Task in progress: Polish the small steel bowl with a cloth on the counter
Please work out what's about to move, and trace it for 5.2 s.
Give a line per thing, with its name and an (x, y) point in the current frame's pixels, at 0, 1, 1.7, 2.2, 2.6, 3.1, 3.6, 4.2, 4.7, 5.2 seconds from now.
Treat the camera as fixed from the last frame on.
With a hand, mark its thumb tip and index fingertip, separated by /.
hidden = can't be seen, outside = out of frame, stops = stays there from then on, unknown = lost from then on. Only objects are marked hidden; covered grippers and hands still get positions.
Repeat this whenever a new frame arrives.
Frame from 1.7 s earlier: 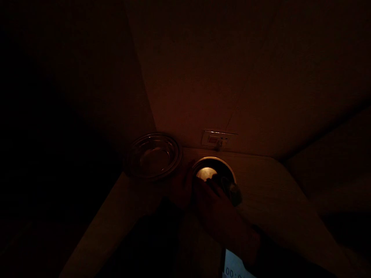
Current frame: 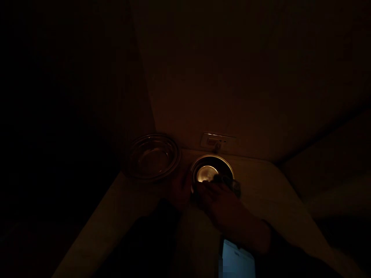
small steel bowl: (212, 178) (213, 182) (208, 182) (210, 183) (211, 186) (209, 178) (210, 181) stops
dark green cloth: (224, 185) (229, 189) (225, 189) (224, 193) (226, 196) (222, 190) (226, 189) (226, 191) stops
right hand: (207, 202)/(193, 189) (211, 209)/(201, 194) (210, 210)/(200, 197) (201, 213)/(196, 198) (196, 206)/(196, 201) (194, 194)/(193, 186) (201, 205)/(198, 199) (211, 212)/(200, 200) (196, 204)/(191, 188) (201, 211)/(194, 198)

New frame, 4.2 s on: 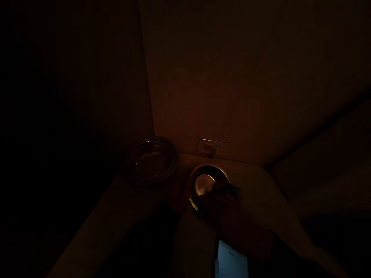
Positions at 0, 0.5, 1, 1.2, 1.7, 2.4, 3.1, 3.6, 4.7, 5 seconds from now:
small steel bowl: (209, 187) (210, 186) (208, 186) (207, 187) (207, 191) (207, 190) (208, 193) (210, 193) (209, 195) (211, 196)
dark green cloth: (222, 194) (220, 195) (223, 196) (220, 197) (223, 202) (221, 199) (224, 202) (223, 206) (225, 208) (226, 208)
left hand: (191, 177)/(196, 170) (190, 177)/(195, 172) (190, 175)/(195, 169) (189, 175)/(193, 168) (191, 175)/(196, 170) (191, 176)/(194, 171) (192, 176)/(196, 173) (193, 176)/(194, 170) (194, 179)/(197, 176) (195, 179)/(199, 177)
right hand: (208, 215)/(197, 202) (193, 207)/(189, 191) (198, 213)/(191, 201) (193, 209)/(189, 195) (199, 218)/(191, 206) (205, 216)/(197, 208) (206, 223)/(198, 210) (199, 216)/(193, 202) (209, 225)/(200, 219) (201, 222)/(195, 216)

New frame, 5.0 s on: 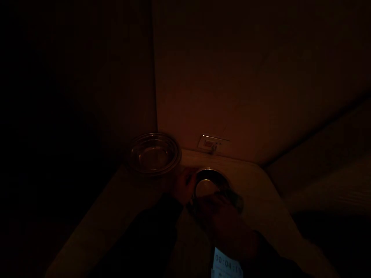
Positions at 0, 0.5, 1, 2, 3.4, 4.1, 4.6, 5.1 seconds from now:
right hand: (200, 212)/(194, 207) (199, 210)/(194, 195) (207, 215)/(200, 202) (215, 218)/(198, 205) (194, 202)/(190, 199) (198, 208)/(192, 203) (204, 219)/(195, 206) (199, 214)/(193, 201)

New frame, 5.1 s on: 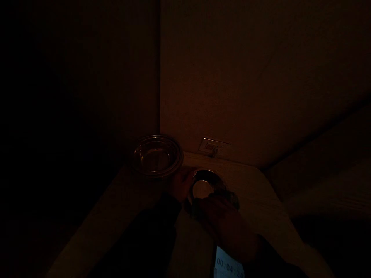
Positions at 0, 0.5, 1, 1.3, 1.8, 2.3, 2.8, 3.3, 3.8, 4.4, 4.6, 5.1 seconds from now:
right hand: (200, 216)/(194, 203) (200, 206)/(196, 195) (217, 214)/(202, 201) (195, 207)/(188, 196) (204, 211)/(194, 201) (214, 213)/(200, 203) (203, 213)/(195, 200) (196, 208)/(191, 197) (205, 209)/(194, 197) (195, 207)/(191, 195) (212, 213)/(199, 202) (195, 205)/(190, 192)

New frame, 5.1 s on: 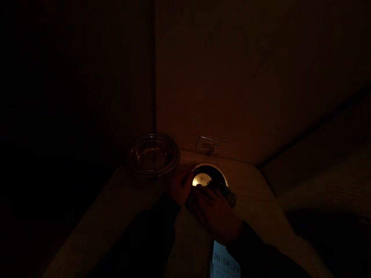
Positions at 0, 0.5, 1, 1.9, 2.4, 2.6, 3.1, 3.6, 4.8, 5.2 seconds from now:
right hand: (193, 203)/(187, 191) (205, 211)/(199, 201) (199, 213)/(191, 195) (202, 213)/(196, 197) (202, 212)/(196, 195) (204, 214)/(198, 198) (202, 213)/(195, 196) (211, 215)/(200, 202) (206, 216)/(198, 199) (205, 215)/(198, 199)

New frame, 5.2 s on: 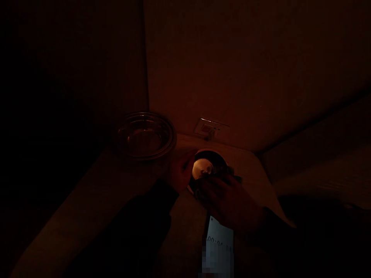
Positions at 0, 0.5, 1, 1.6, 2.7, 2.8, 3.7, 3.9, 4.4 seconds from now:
small steel bowl: (208, 172) (207, 171) (206, 169) (204, 170) (204, 166) (205, 165) (204, 166) (206, 167) (201, 165)
dark green cloth: (221, 178) (217, 177) (214, 174) (213, 175) (214, 177) (217, 177) (217, 176) (220, 179) (215, 172)
left hand: (192, 157)/(198, 151) (191, 156)/(197, 150) (190, 155)/(195, 149) (188, 155)/(193, 148) (187, 152)/(191, 148) (188, 154)/(192, 148) (188, 156)/(193, 149) (188, 154)/(193, 150) (184, 153)/(188, 149)
right hand: (201, 200)/(194, 184) (198, 199)/(191, 181) (197, 200)/(191, 180) (195, 195)/(187, 180) (193, 188)/(188, 177) (194, 186)/(190, 174) (195, 186)/(189, 183) (187, 186)/(182, 177) (195, 192)/(188, 180)

